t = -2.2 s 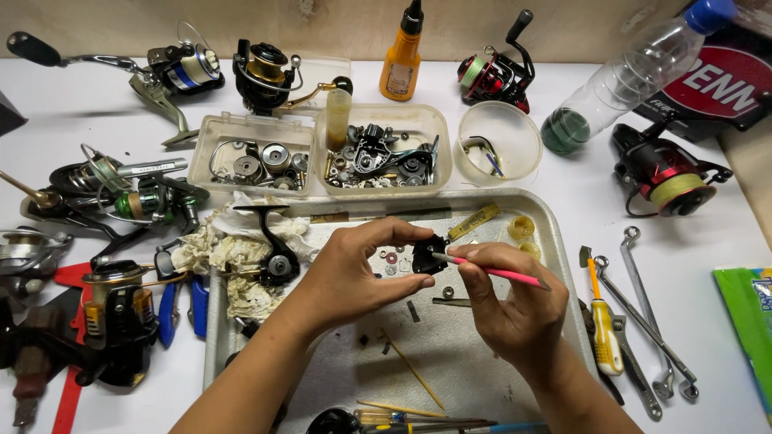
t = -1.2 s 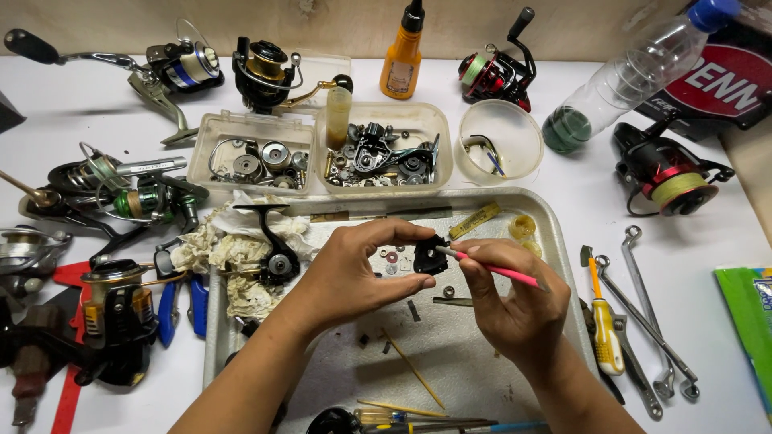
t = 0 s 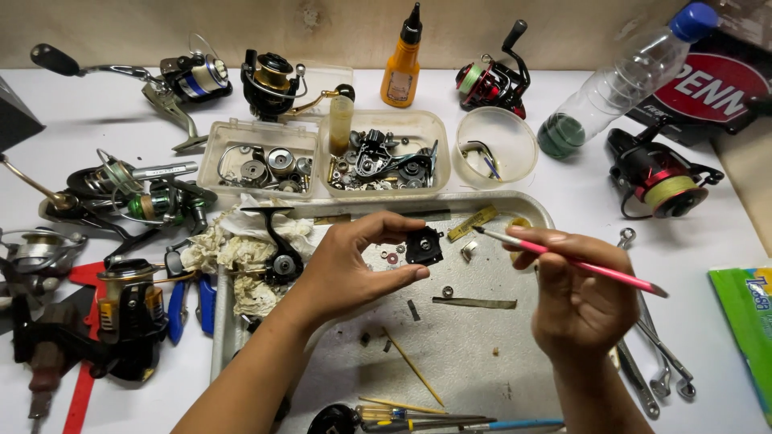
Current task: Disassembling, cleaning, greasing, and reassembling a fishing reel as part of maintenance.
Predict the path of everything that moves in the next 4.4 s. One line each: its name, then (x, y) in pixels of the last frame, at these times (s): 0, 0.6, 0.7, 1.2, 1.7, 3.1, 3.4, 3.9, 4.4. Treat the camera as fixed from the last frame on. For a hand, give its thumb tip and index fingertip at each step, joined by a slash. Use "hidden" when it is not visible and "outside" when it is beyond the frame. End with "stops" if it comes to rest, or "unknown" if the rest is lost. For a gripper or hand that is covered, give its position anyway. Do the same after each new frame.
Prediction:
pink-handled small brush: (569, 260) (561, 296) (548, 298) (521, 296) (531, 305) stops
black reel side cover: (423, 246) (412, 240) (412, 239) (412, 241) (450, 268) (488, 221) (504, 229) (445, 345) (438, 339)
black reel body with exposed gear: (285, 260) (285, 260) (285, 260) (285, 260) (285, 260) (278, 263) (283, 267) (275, 268) (379, 242)
left hand: (424, 275)/(424, 230) (412, 269)/(409, 223) (413, 268)/(409, 222) (413, 269)/(410, 224) (444, 300)/(444, 236) (279, 296)/(274, 253) (276, 298)/(274, 267) (268, 304)/(259, 269) (370, 285)/(364, 244)
right hand: (549, 260)/(557, 246) (572, 308)/(567, 291) (568, 310)/(554, 295) (553, 319)/(523, 298) (495, 295)/(492, 236) (514, 235)/(477, 195) (532, 236)/(489, 200) (450, 347)/(427, 326) (464, 255)/(438, 228)

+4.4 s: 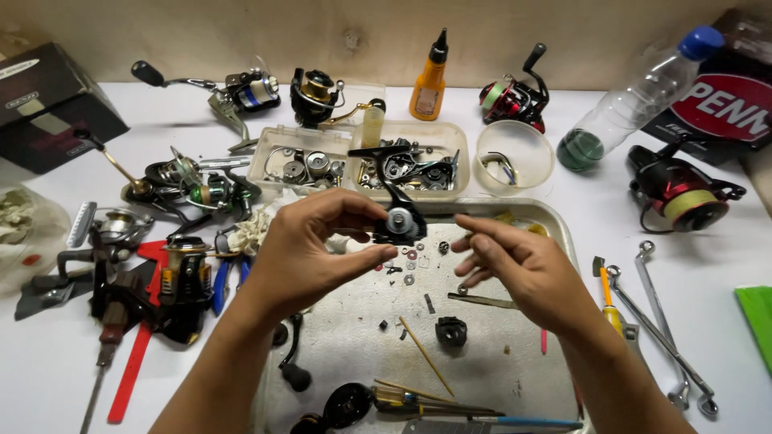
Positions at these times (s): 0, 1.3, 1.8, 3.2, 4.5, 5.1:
black reel body with exposed gear: (401, 219) (438, 225) stops
left hand: (391, 255)/(388, 221) (412, 224)/(404, 235) (413, 226)/(405, 238) (409, 230)/(401, 239) (410, 228)/(400, 237) (413, 231)/(413, 235)
right hand: (477, 243)/(455, 221) (459, 223)/(428, 219) (459, 223)/(428, 218) (458, 227)/(425, 219) (459, 227)/(426, 218) (464, 227)/(431, 210)

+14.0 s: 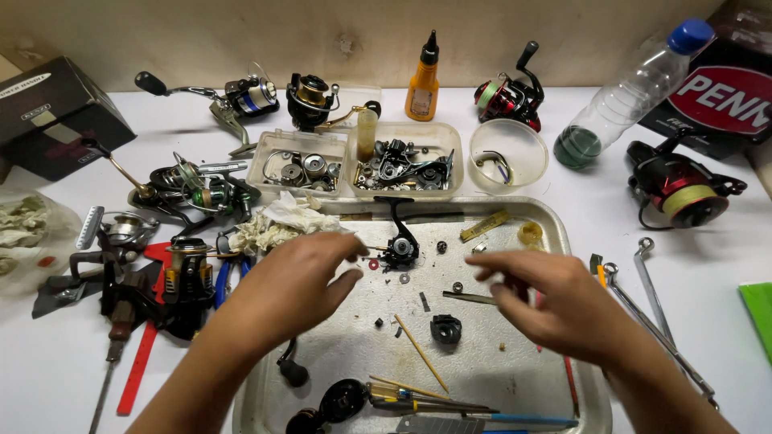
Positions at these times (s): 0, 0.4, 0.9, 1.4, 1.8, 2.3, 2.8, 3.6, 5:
black reel body with exposed gear: (402, 246) (402, 246) (415, 231) (437, 206) (436, 215) (434, 220) stops
left hand: (357, 312)/(361, 303) (372, 261)/(369, 258) (387, 232)/(387, 238) (401, 203)/(416, 200) (404, 223)/(416, 214) (400, 231)/(407, 222) (403, 229)/(404, 225) (406, 233)/(399, 228) (403, 227)/(404, 223)
right hand: (504, 307)/(474, 285) (429, 232)/(418, 217) (440, 218)/(426, 207) (461, 196)/(439, 190) (457, 213)/(440, 194) (456, 218)/(439, 197) stops

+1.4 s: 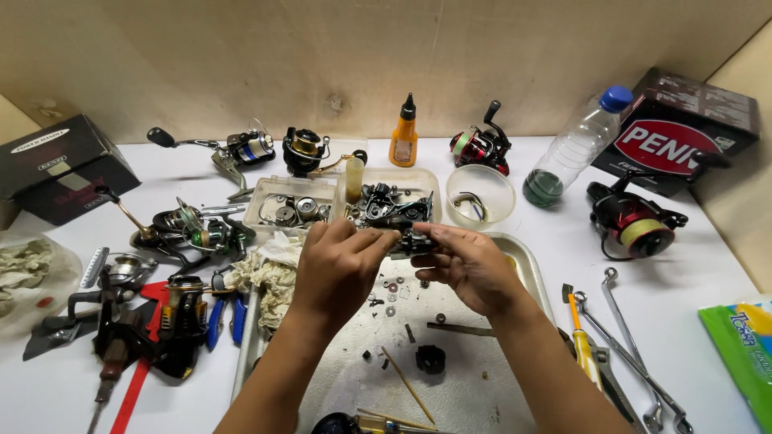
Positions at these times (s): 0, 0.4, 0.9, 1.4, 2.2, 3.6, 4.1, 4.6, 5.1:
black reel body with exposed gear: (413, 241) (412, 250) (411, 254) stops
left hand: (380, 240)/(394, 236) (383, 257)/(394, 249) (381, 265)/(387, 257) (384, 263)/(384, 260) (386, 267)/(380, 263) (384, 261)/(384, 257) stops
right hand: (435, 233)/(416, 228) (432, 248)/(417, 231) (432, 252)/(416, 234) stops

